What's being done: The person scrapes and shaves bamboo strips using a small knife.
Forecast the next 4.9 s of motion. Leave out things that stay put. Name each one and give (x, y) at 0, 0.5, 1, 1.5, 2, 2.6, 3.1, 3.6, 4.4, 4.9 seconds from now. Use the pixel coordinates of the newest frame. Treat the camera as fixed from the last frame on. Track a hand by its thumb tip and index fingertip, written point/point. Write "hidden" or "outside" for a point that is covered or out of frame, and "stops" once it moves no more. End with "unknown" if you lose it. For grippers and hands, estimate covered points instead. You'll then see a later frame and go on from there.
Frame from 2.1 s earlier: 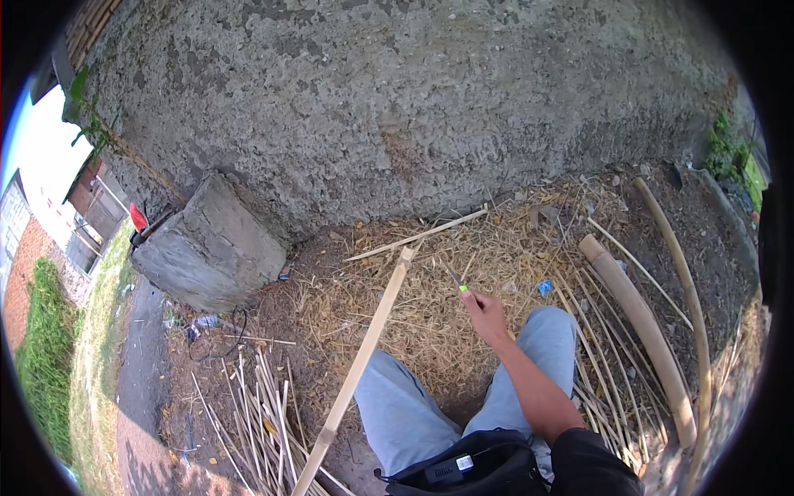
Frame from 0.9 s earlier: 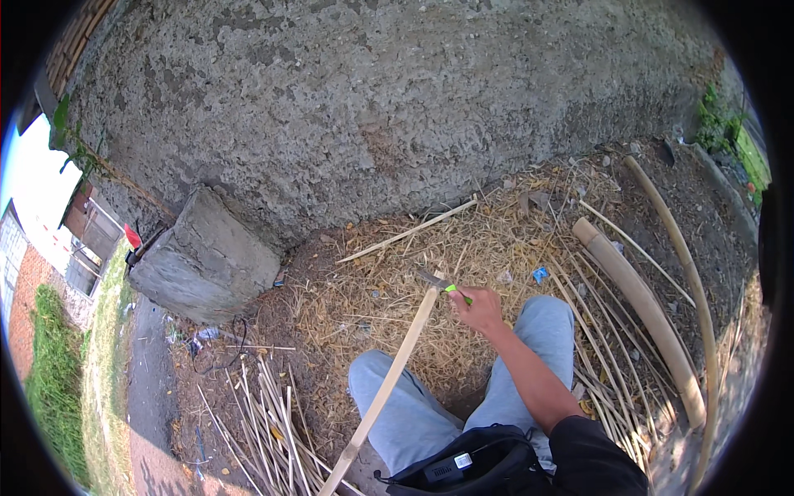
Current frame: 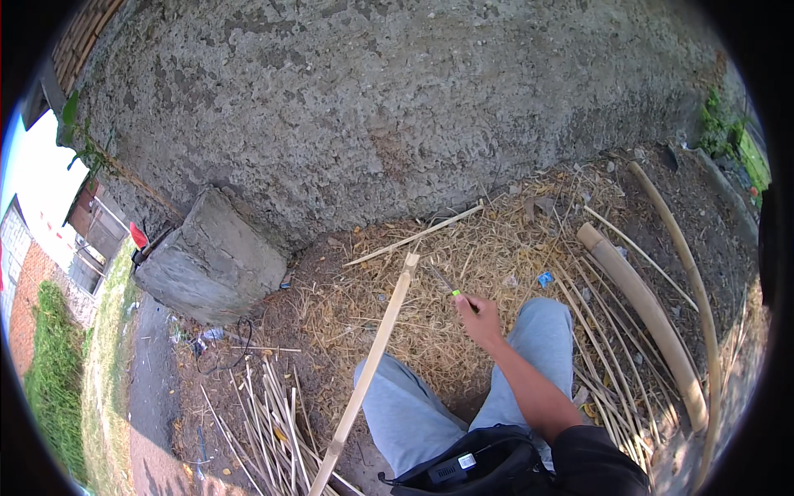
long flat bamboo strip: (367, 373) (378, 350) (392, 343) (405, 361) (359, 342) (409, 333) (410, 353) (403, 374) (402, 358) (403, 356)
small knife with green handle: (455, 293) (418, 341) (405, 354) (435, 313) (473, 294) (414, 360) (440, 319) (444, 308) (432, 333) (430, 331)
left hand: outside (347, 457)/(341, 454) (353, 440)/(351, 439) (356, 466)/(355, 465) (318, 488)/(320, 490) (361, 445)/(366, 458) (364, 459)/(365, 470) (353, 484)/outside (357, 477)/(359, 491) (357, 473)/(358, 485)
right hand: (457, 301)/(455, 301) (426, 346)/(427, 342) (411, 362)/(413, 352) (440, 321)/(445, 315) (472, 300)/(469, 306) (423, 365)/(423, 357) (443, 325)/(449, 319) (448, 316)/(452, 317) (442, 330)/(445, 328) (432, 341)/(434, 333)

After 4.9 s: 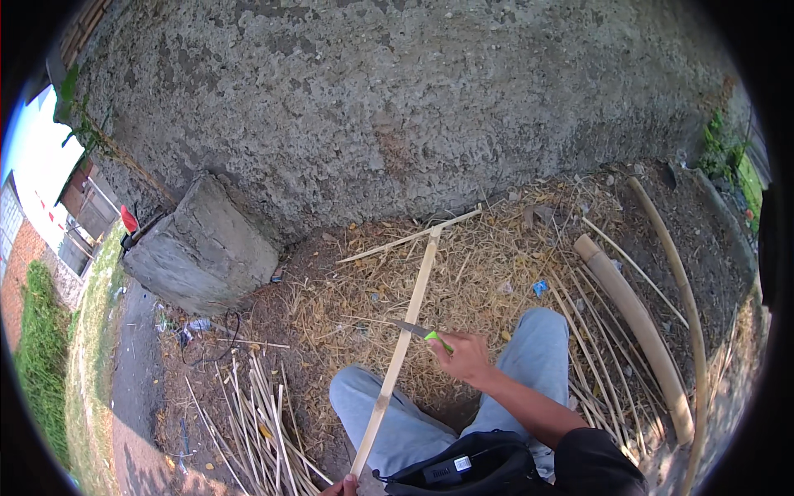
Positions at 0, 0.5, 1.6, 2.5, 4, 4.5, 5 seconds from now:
long flat bamboo strip: (398, 358) (400, 354) (408, 379) (414, 382) (437, 366) (379, 368) (378, 346)
small knife with green handle: (429, 335) (407, 380) (444, 304) (450, 301) (448, 301) (457, 306) (392, 379)
left hand: (349, 477)/(349, 489) (362, 477)/(369, 487) outside outside outside outside (348, 475)/(345, 471)
right hand: (431, 345)/(433, 338) (418, 370)/(421, 361) (447, 311)/(450, 307) (452, 308)/(456, 305) (458, 310)/(462, 306) (460, 316)/(455, 323) (400, 388)/(402, 379)

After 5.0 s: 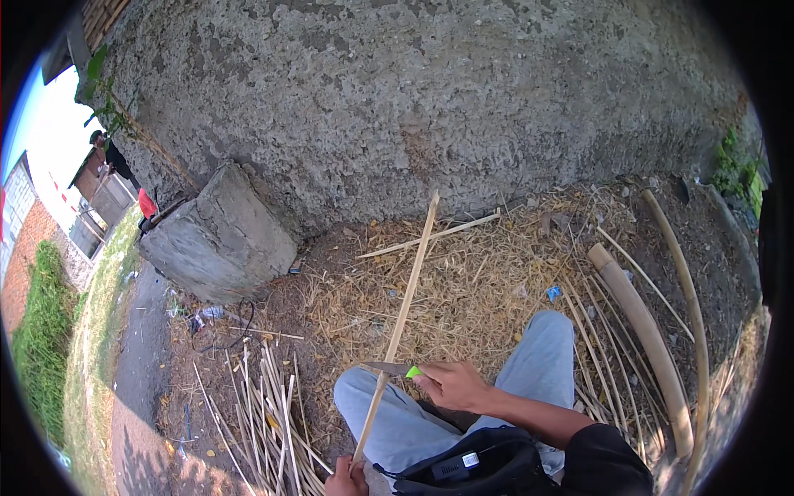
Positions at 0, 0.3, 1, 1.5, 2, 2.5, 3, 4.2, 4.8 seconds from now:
long flat bamboo strip: (396, 340) (409, 336) (424, 336) (428, 346) (419, 350) (427, 354) (434, 360) (430, 372) (389, 351)
small knife with green handle: (411, 371) (409, 373) (427, 349) (434, 357) (437, 349) (442, 343) (466, 314) (479, 292) (465, 310)
left hand: (357, 467)/(354, 463) (361, 460)/(360, 463) (376, 459)/(376, 471) (375, 468)/(375, 481) (369, 478)/(374, 486) (366, 485)/(377, 488) (372, 484)/(379, 490) outside (337, 487)/outside
right hand: (417, 380)/(420, 371) (415, 383)/(420, 370) (429, 359)/(432, 350) (440, 365)/(440, 356) (443, 356)/(443, 346) (447, 349)/(447, 341) (458, 335)/(461, 328) (480, 298)/(482, 297) (470, 316)/(467, 320)

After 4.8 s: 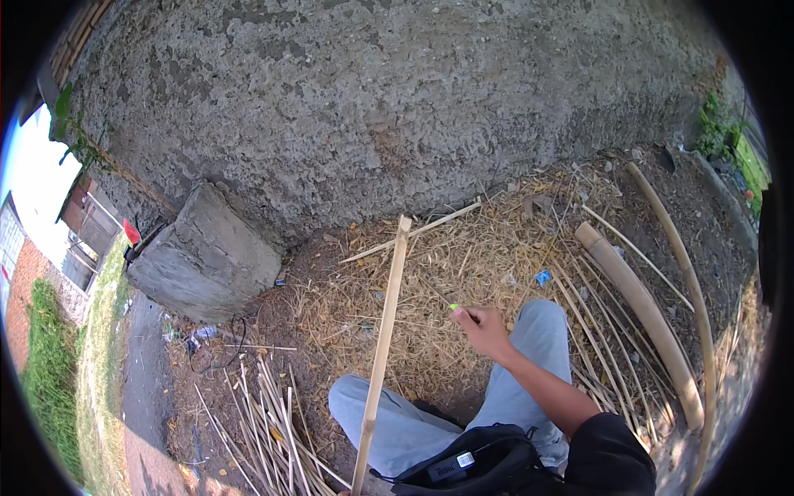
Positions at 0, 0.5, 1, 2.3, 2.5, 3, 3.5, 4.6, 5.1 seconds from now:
long flat bamboo strip: (382, 353) (396, 354) (405, 340) (403, 357) (408, 362) (393, 374) (366, 424) (254, 322) (266, 366)
small knife with green handle: (453, 306) (413, 363) (419, 366) (433, 338) (443, 309) (427, 327) (425, 380) (564, 426) (566, 442)
left hand: (343, 493)/outside (361, 467)/(373, 476) (361, 472)/(368, 479) (348, 495)/outside outside outside (323, 465)/(325, 469) (316, 338)/(313, 329) (221, 362)/(203, 356)
right hand: (458, 312)/(456, 317) (417, 372)/(421, 366) (424, 376)/(427, 365) (437, 344)/(440, 334) (446, 314)/(451, 308) (432, 336)/(440, 341) (430, 387)/(434, 382) (565, 430)/(564, 436) (554, 461)/(552, 463)

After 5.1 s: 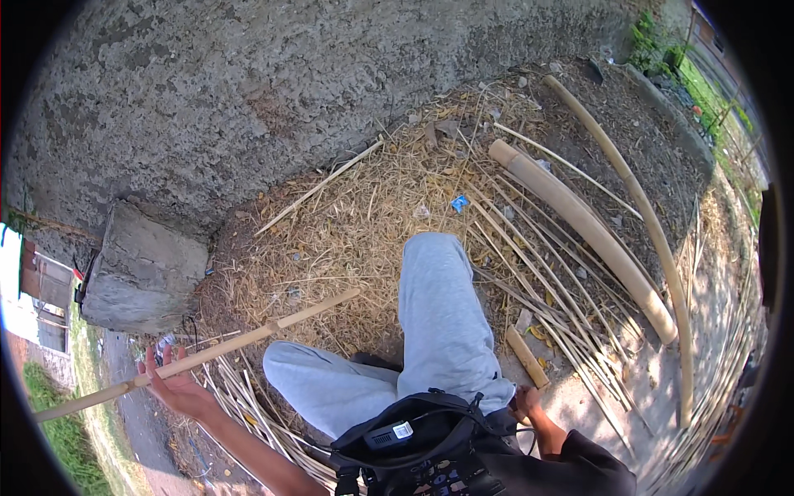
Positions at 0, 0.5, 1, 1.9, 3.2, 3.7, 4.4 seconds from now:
long flat bamboo strip: (186, 365) (165, 361) (122, 357) (115, 270) (119, 299) (119, 309) (123, 318)
small knife with green handle: (519, 371) (527, 386) (527, 386) hidden hidden hidden hidden
long dark machete: hidden hidden hidden (289, 280) (298, 290) (323, 295) (344, 302)
left hand: (147, 373)/(139, 373) (133, 352)/(159, 363) (88, 360)/(115, 357) (79, 271)/(119, 273) (80, 306)/(118, 302) (81, 315)/(112, 312) (81, 324)/(112, 317)
right hand: (517, 389)/(517, 391) (512, 427)/(525, 413) (537, 413)/(543, 406) (318, 313)/(328, 315) (331, 320)/(341, 322) (347, 319)/(357, 322) (367, 328)/(372, 327)

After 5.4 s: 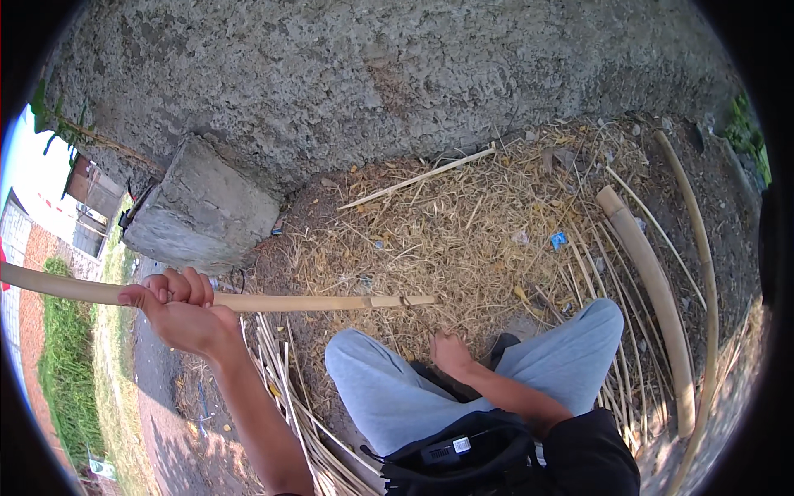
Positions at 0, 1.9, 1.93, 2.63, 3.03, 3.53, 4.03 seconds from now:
long flat bamboo strip: (174, 299) (205, 298) (198, 299) (216, 315) (210, 297) (208, 311) (208, 303)
long dark machete: (412, 310) (405, 301) (406, 297) (387, 288) (406, 303) (406, 296) (425, 308)
left hand: (115, 297)/(161, 293) (136, 306)/(191, 290) (137, 311)/(191, 295) (142, 330)/(200, 304) (135, 312)/(187, 290) (132, 324)/(181, 302) (133, 319)/(177, 296)
right hand: (437, 345)/(441, 346) (422, 336)/(427, 337) (420, 331)/(426, 334) (413, 321)/(419, 323) (419, 333)/(424, 338) (423, 328)/(429, 332) (430, 334)/(436, 337)

